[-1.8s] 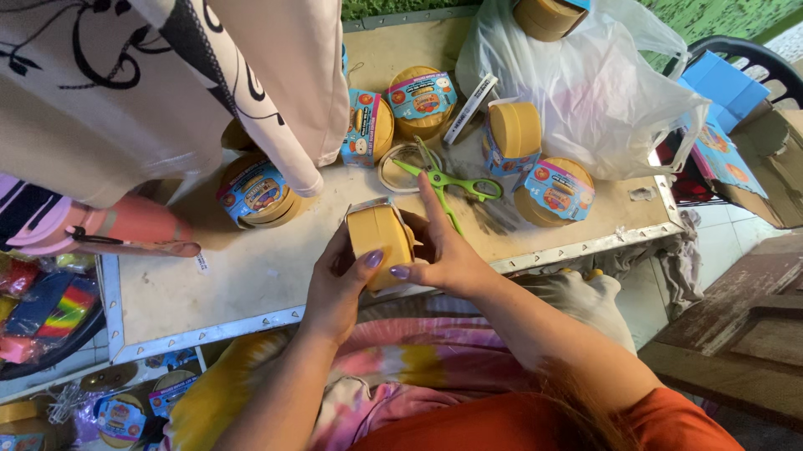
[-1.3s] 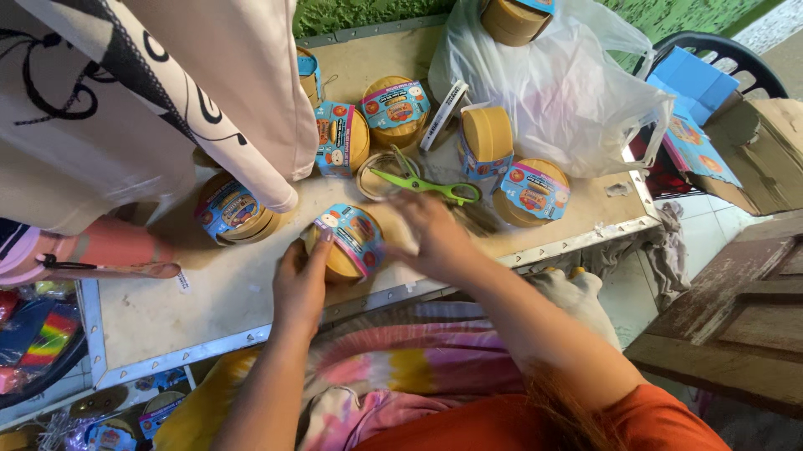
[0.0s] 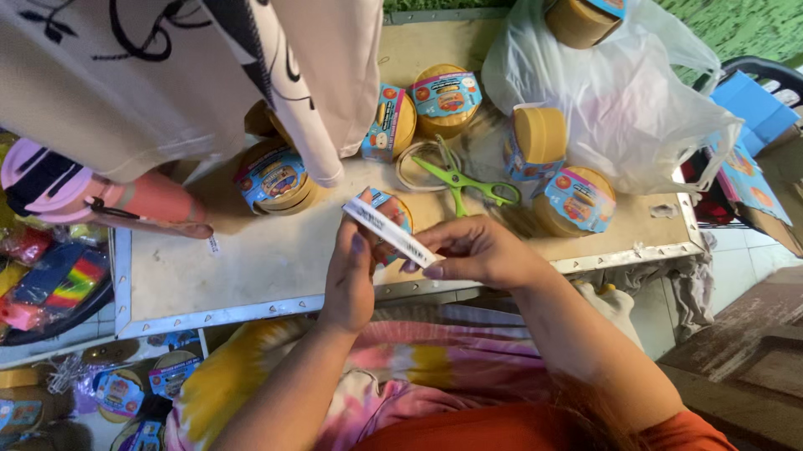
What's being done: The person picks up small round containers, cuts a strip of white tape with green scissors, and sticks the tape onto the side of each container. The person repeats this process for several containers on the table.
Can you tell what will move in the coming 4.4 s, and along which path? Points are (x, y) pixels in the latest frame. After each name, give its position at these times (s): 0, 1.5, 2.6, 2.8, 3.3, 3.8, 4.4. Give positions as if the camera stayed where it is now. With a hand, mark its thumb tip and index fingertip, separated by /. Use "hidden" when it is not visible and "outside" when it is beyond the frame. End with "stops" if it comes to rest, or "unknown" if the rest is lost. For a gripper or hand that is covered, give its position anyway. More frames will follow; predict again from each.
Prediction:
white tape roll: (390, 233) (394, 250) (403, 264) (398, 262) (405, 266) (401, 271) (403, 276)
left hand: (356, 238)/(369, 197) (352, 240)/(371, 226) (400, 282)/(391, 253) (399, 277)/(395, 252) (411, 277)/(406, 255) (403, 281)/(407, 258) (399, 290)/(410, 265)
right hand: (432, 271)/(412, 247) (437, 258)/(419, 263) (436, 265)/(434, 261) (426, 267)/(418, 258) (434, 270)/(428, 260) (425, 273)/(420, 263) (427, 278)/(423, 272)

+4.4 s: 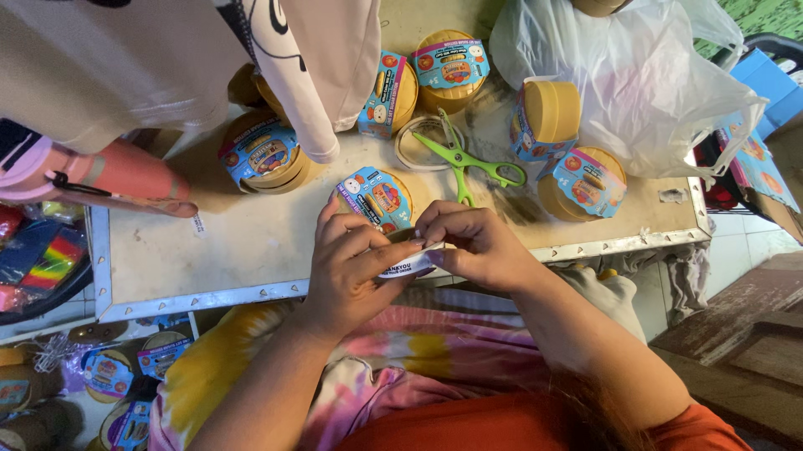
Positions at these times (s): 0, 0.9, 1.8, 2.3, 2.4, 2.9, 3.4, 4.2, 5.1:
white tape roll: (410, 261) (417, 227) (417, 222) (425, 221) (426, 220) (425, 225) (415, 225) (414, 249) (415, 229)
left hand: (404, 274)/(417, 248) (407, 247)/(406, 211) (405, 236)/(405, 206) (409, 236)/(415, 217) (411, 236)/(413, 218) (401, 231)/(411, 210) (386, 223)/(387, 195) (403, 245)/(408, 225) (408, 240)/(412, 210)
right hand: (435, 263)/(430, 256) (417, 260)/(410, 227) (413, 257)/(411, 230) (417, 257)/(416, 228) (418, 257)/(416, 227) (420, 260)/(419, 228) (423, 253)/(413, 228) (450, 257)/(423, 264) (424, 252)/(409, 218)

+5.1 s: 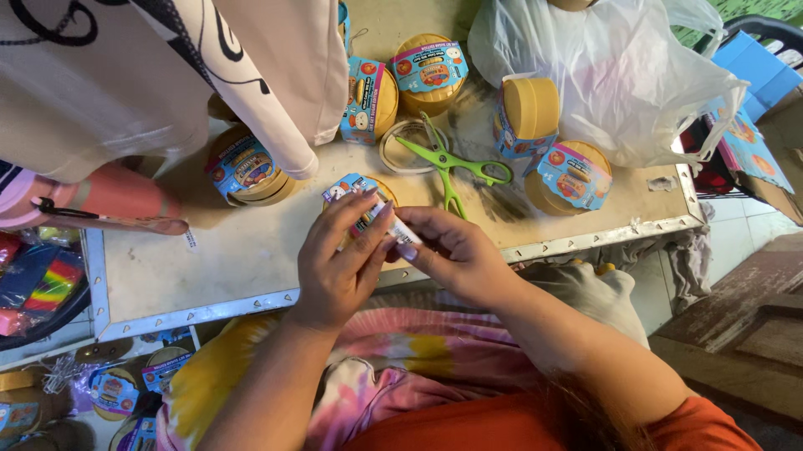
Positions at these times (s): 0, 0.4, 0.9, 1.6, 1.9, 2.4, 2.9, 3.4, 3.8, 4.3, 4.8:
white tape roll: (397, 229) (401, 233) (439, 199) (423, 205) (423, 204) (428, 203) (434, 200) (429, 201) stops
left hand: (389, 240)/(390, 211) (398, 245)/(393, 231) (386, 241)/(385, 228) (379, 236)/(383, 236) (379, 235)/(383, 236) (387, 227)/(394, 232) stops
right hand: (407, 252)/(391, 218) (412, 264)/(394, 224) (415, 239)/(416, 205) (407, 237)/(397, 213) (409, 238)/(397, 210) (412, 236)/(401, 206) (413, 235)/(404, 204) (412, 241)/(404, 207) stops

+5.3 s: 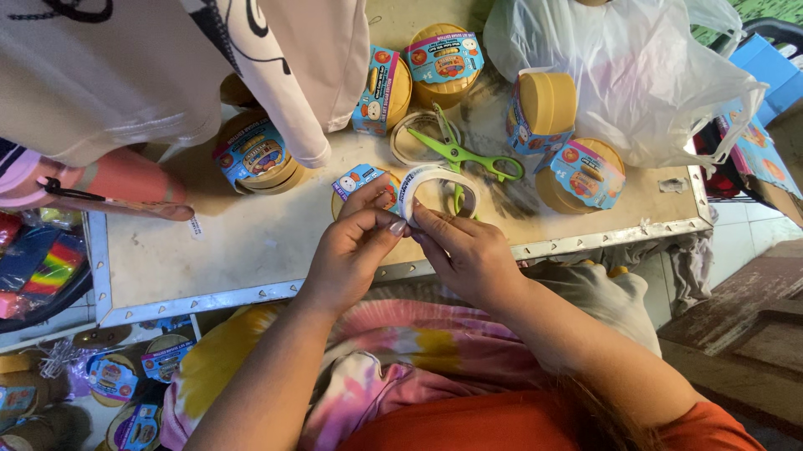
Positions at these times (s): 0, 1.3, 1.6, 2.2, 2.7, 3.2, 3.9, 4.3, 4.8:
white tape roll: (438, 199) (438, 200) (440, 203) (417, 239) (416, 236) (422, 241) (421, 229) (420, 238) (414, 240)
left hand: (396, 228)/(406, 230) (399, 227)/(402, 230) (398, 224)/(401, 227) (412, 243)/(416, 212) (413, 243)/(411, 226) (416, 245)/(418, 218) (411, 246)/(397, 201) (412, 244)/(414, 220) (397, 241)/(406, 221)
right hand: (420, 238)/(412, 202) (424, 239)/(417, 203) (424, 241)/(416, 205) (430, 263)/(410, 229) (429, 262)/(409, 228) (431, 263)/(411, 232) (431, 263)/(409, 228) (431, 265)/(407, 232) (420, 266)/(398, 238)

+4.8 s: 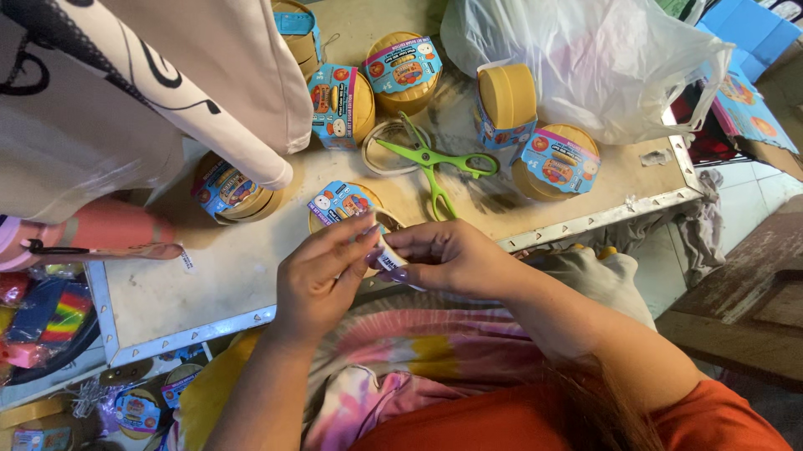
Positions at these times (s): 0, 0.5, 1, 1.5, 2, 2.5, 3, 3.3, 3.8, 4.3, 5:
white tape roll: (390, 248) (382, 252) (401, 258) (410, 262) (384, 257) (355, 222) (355, 220) (359, 224) (349, 229) (355, 224) (344, 229)
left hand: (372, 251)/(377, 231) (357, 240)/(361, 228) (383, 269)/(375, 257) (364, 260)/(381, 264) (375, 277)/(378, 248) (379, 271)/(369, 236) (377, 273)/(381, 240) (376, 272)/(381, 241) (365, 271)/(361, 237) (377, 276)/(379, 243) (363, 271)/(358, 238)
right hand: (401, 273)/(378, 247) (406, 274)/(377, 254) (411, 271)/(391, 251) (418, 275)/(400, 225) (419, 251)/(412, 211) (398, 258)/(400, 246) (399, 261)/(399, 252) (403, 262)/(403, 252) (412, 248)/(409, 240) (401, 257)/(400, 251) (405, 253)/(403, 246)

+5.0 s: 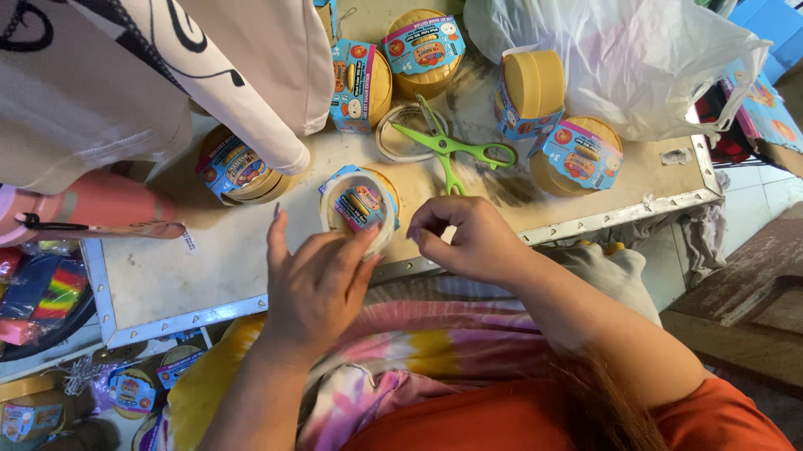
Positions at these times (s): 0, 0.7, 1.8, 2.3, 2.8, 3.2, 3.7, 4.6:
white tape roll: (359, 214) (368, 209) (397, 260) (416, 270) (382, 258) (372, 251) (383, 241) (392, 261)
left hand: (376, 258)/(374, 225) (384, 264)/(395, 235) (396, 279)/(381, 229) (399, 272)/(406, 244) (360, 237)/(365, 221) (346, 231)/(352, 217) (363, 247)/(367, 231) (382, 263)/(376, 235)
right hand: (419, 241)/(417, 234) (414, 250)/(413, 246) (442, 256)/(436, 267) (431, 250)/(427, 256) (391, 302)/(386, 283) (389, 294)/(391, 283) (386, 280)/(403, 286) (405, 314)/(410, 302)

